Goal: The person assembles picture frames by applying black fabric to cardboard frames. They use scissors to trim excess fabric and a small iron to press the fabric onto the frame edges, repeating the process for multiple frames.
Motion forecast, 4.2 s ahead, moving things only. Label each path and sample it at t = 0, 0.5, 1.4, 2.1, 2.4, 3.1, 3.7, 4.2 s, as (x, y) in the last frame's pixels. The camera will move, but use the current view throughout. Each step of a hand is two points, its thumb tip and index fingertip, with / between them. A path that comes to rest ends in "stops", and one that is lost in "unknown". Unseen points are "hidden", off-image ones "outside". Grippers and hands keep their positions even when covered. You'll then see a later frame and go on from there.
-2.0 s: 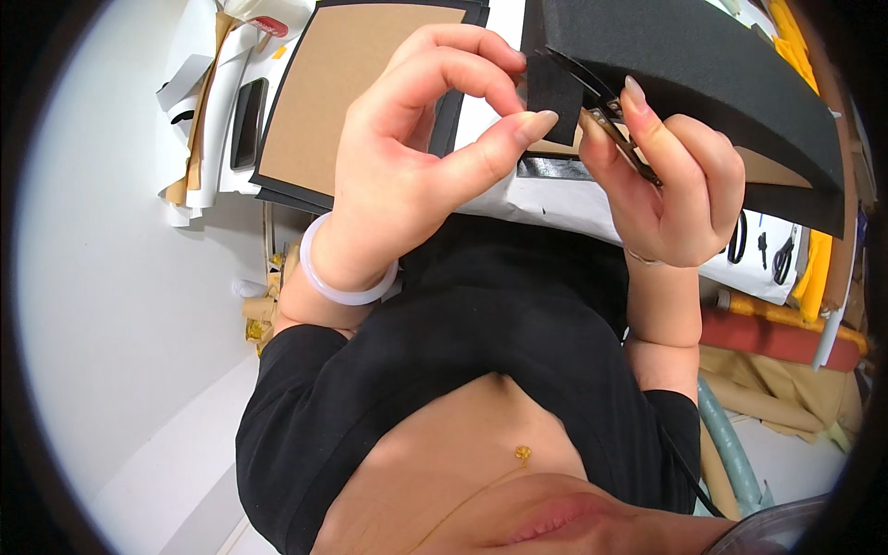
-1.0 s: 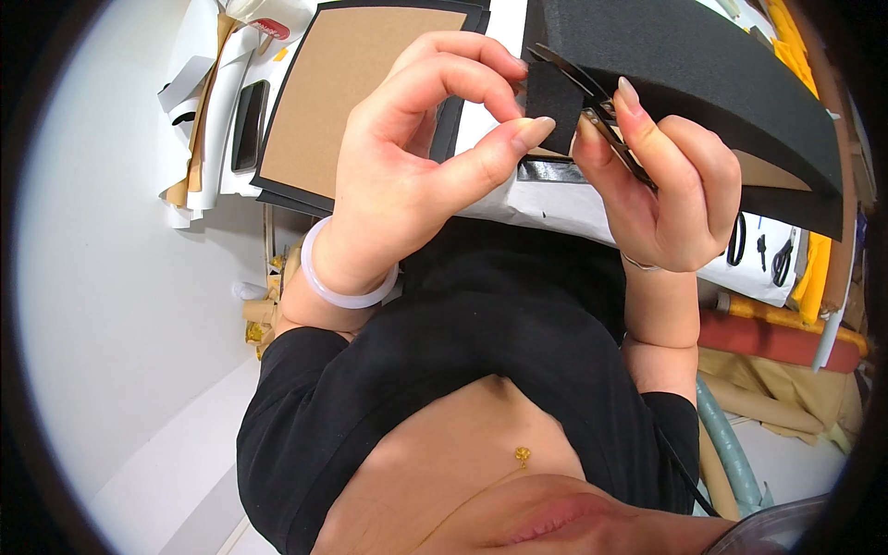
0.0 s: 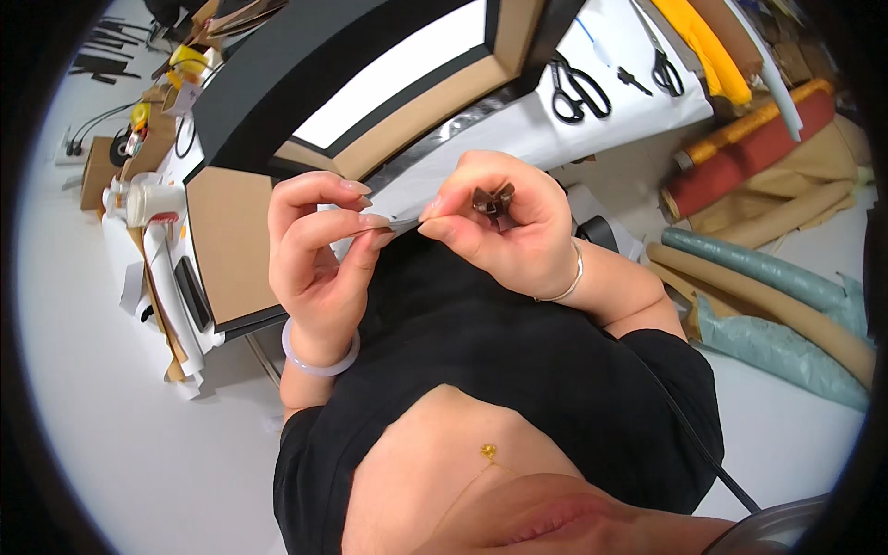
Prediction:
black fabric-covered cardboard frame: (386, 86) (386, 86) (407, 66) (421, 48) (416, 62) (430, 52) (426, 48) (422, 52)
small metal thread snips: (491, 201) (685, 72) (665, 84) outside outside outside outside (662, 0)
small black fabric scrap: (404, 223) (656, 62) hidden hidden hidden hidden hidden hidden
left hand: (385, 230)/(368, 221) (432, 150)/(395, 78) (223, 147)/(227, 115) (361, 14)/outside outside outside outside outside
right hand: (430, 234)/(438, 214) (658, 63)/(653, 74) (650, 77)/(668, 82) outside outside outside outside outside

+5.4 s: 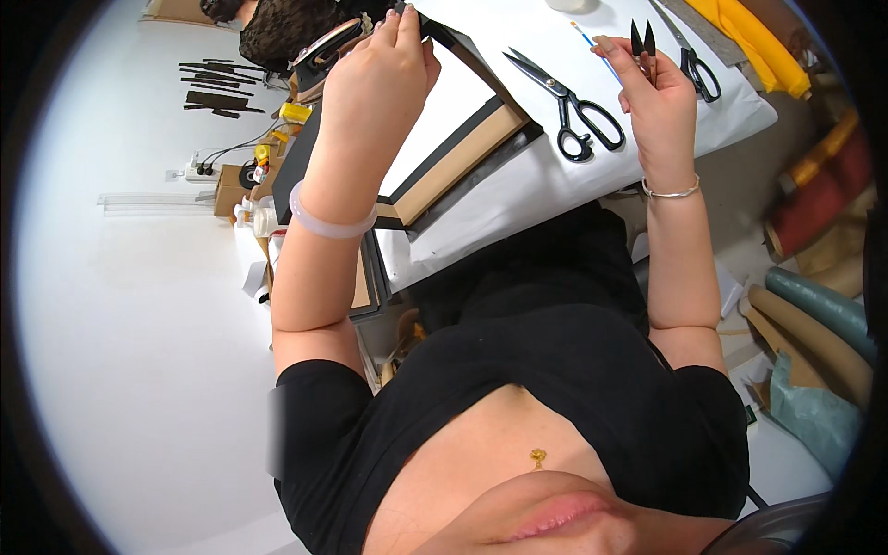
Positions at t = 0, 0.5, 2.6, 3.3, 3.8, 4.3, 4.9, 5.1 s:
black fabric-covered cardboard frame: (423, 122) (422, 125) (399, 148) (271, 138) (345, 201) (337, 185) (316, 203) (321, 199)
left hand: (424, 41)/(413, 13) (424, 40)/(413, 14) (394, 77)/(368, 45) (213, 180)/(254, 153) (319, 223)/(329, 199) (260, 222)/(303, 201) (259, 200)/(278, 187) (262, 187)/(285, 179)
right hand: (607, 50)/(604, 47) (617, 48)/(622, 41) (468, 65)/(470, 50) (214, 117)/(202, 119) (305, 202)/(287, 204) (381, 260)/(349, 258) (322, 96)/(300, 97) (311, 42)/(301, 16)

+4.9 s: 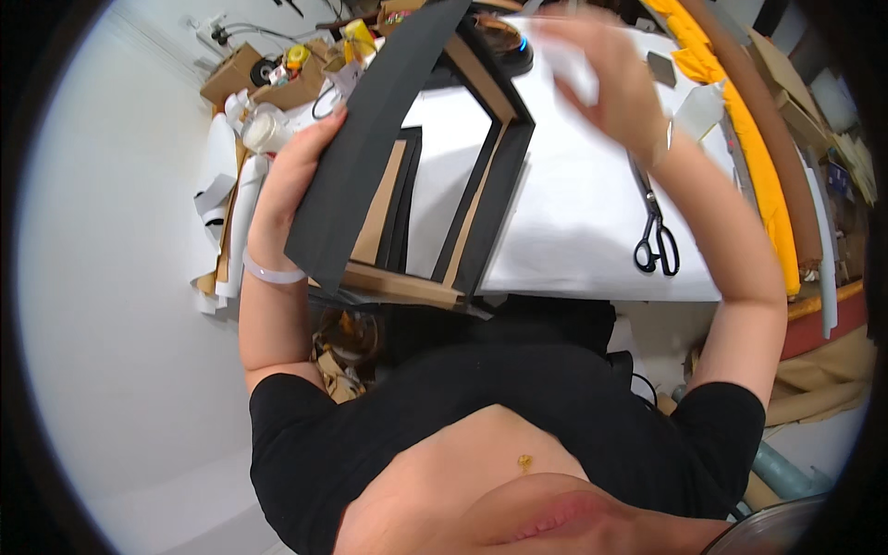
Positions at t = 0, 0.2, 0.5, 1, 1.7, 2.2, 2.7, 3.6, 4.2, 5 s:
black fabric-covered cardboard frame: (413, 166) (420, 165) (397, 172) (390, 190) (381, 205) (376, 222) (383, 210) (404, 193) (430, 207) (428, 222)
small brown iron: hidden hidden (489, 47) (555, 83) (498, 147) (465, 208) (478, 226) (557, 174) (538, 189) (518, 239)
left hand: (340, 113)/(371, 114) (353, 100)/(382, 110) (324, 113)/(351, 120) (312, 130)/(343, 128) (320, 130)/(345, 122) (310, 138)/(345, 117) (347, 107)/(367, 109) (346, 114)/(359, 104) (417, 97)/(430, 100) (426, 106)/(440, 101)
right hand: (546, 80)/(534, 60) outside (456, 12)/outside (551, 40)/(560, 17) (486, 103)/(511, 84) (464, 159)/(486, 135) (500, 213)/(508, 177) (547, 127)/(571, 117) (523, 122)/(532, 119) (511, 182)/(514, 173)

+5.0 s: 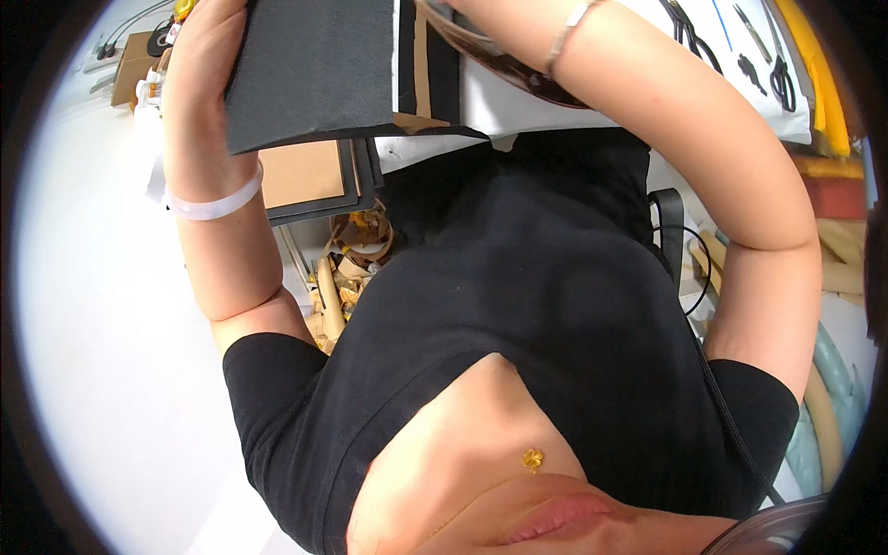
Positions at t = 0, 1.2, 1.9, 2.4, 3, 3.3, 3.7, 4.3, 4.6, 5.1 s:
black fabric-covered cardboard frame: (347, 67) (336, 101) (314, 96) (352, 69) (338, 50) outside outside (228, 75) (215, 63) (329, 41)
small brown iron: (493, 53) (480, 82) (423, 83) outside (448, 41) outside hidden outside outside hidden
left hand: outside (256, 39)/outside outside outside outside (186, 145)/(288, 69) (208, 163)/(225, 104) (152, 219)/(148, 195) (153, 193)/(162, 156) (261, 123)/(268, 60)
right hand: outside (518, 89)/(498, 58) (423, 84)/(419, 63) outside (447, 24)/(438, 8) outside unknown

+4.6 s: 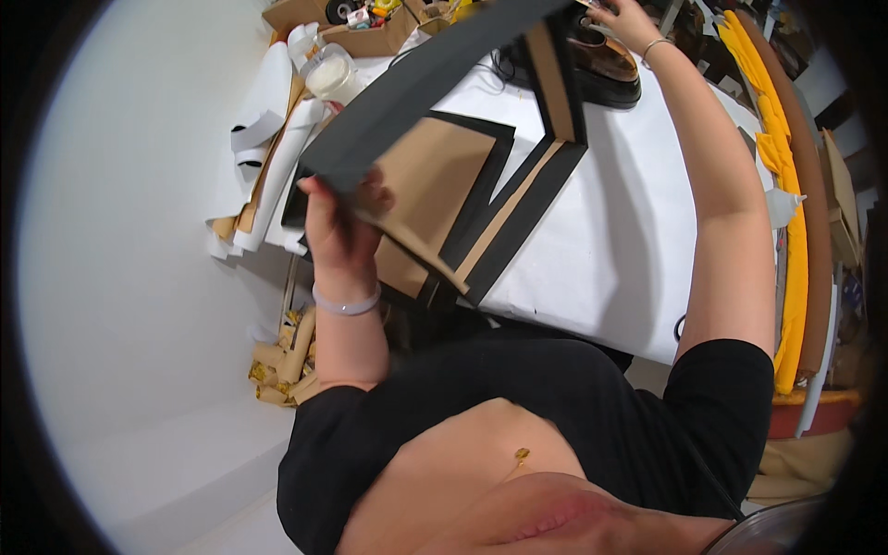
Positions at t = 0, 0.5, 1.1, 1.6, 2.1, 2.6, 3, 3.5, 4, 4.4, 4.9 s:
black fabric-covered cardboard frame: (451, 146) (548, 227) (563, 264) (537, 277) (527, 279) (530, 278) (538, 263) (599, 203) (578, 168) (568, 167) (567, 172)
small brown iron: (590, 35) hidden hidden hidden hidden hidden hidden hidden (626, 29) stops
left hand: (316, 186)/(340, 160) (474, 239)/(497, 194) (537, 296)/(539, 246) (505, 283)/(498, 281) (487, 276)/(487, 283) (487, 277)/(486, 281) (500, 285)/(494, 280) (470, 294)/(471, 228) (639, 77)/(645, 58) (658, 53)/(645, 60) (655, 59)/(634, 54)
right hand: (599, 7)/outside (652, 287)/(613, 273) (583, 335)/(570, 302) (562, 269)/(551, 262) (536, 265)/(534, 266) (537, 268)/(534, 268) (543, 273)/(533, 256) (687, 139)/(646, 122) (671, 97)/(649, 94) (662, 92)/(639, 91) (662, 92)/(640, 90)

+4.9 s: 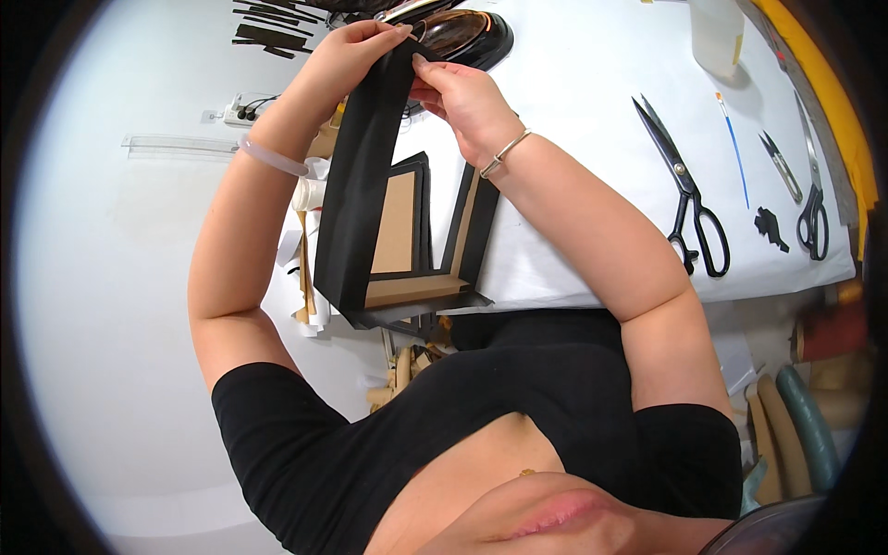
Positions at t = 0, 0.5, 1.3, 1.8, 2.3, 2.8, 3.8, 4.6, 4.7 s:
black fabric-covered cardboard frame: (405, 187) (402, 188) (404, 182) (413, 191) (414, 192) (425, 178) (410, 175) (401, 190) (403, 191)
smaller black-handled silver scissors: (813, 205) (813, 205) (813, 205) (813, 205) (813, 205) (813, 205) (813, 205) (828, 213) (832, 216)
left hand: (400, 33)/(401, 41) (417, 41)/(400, 47) (369, 50)/(380, 30) (418, 28)/(427, 29) (423, 18)/(428, 28) (432, 30)/(424, 29) (331, 113)/(352, 114) (334, 122)/(360, 122) (333, 123)/(358, 120)
right hand: (417, 56)/(405, 75) (417, 57)/(407, 73) (494, 52)/(471, 71) (502, 70)/(486, 74) (512, 87)/(495, 88) (512, 96)/(492, 96) (697, 236)/(716, 214) (838, 221)/(829, 226) (836, 228)/(827, 229)

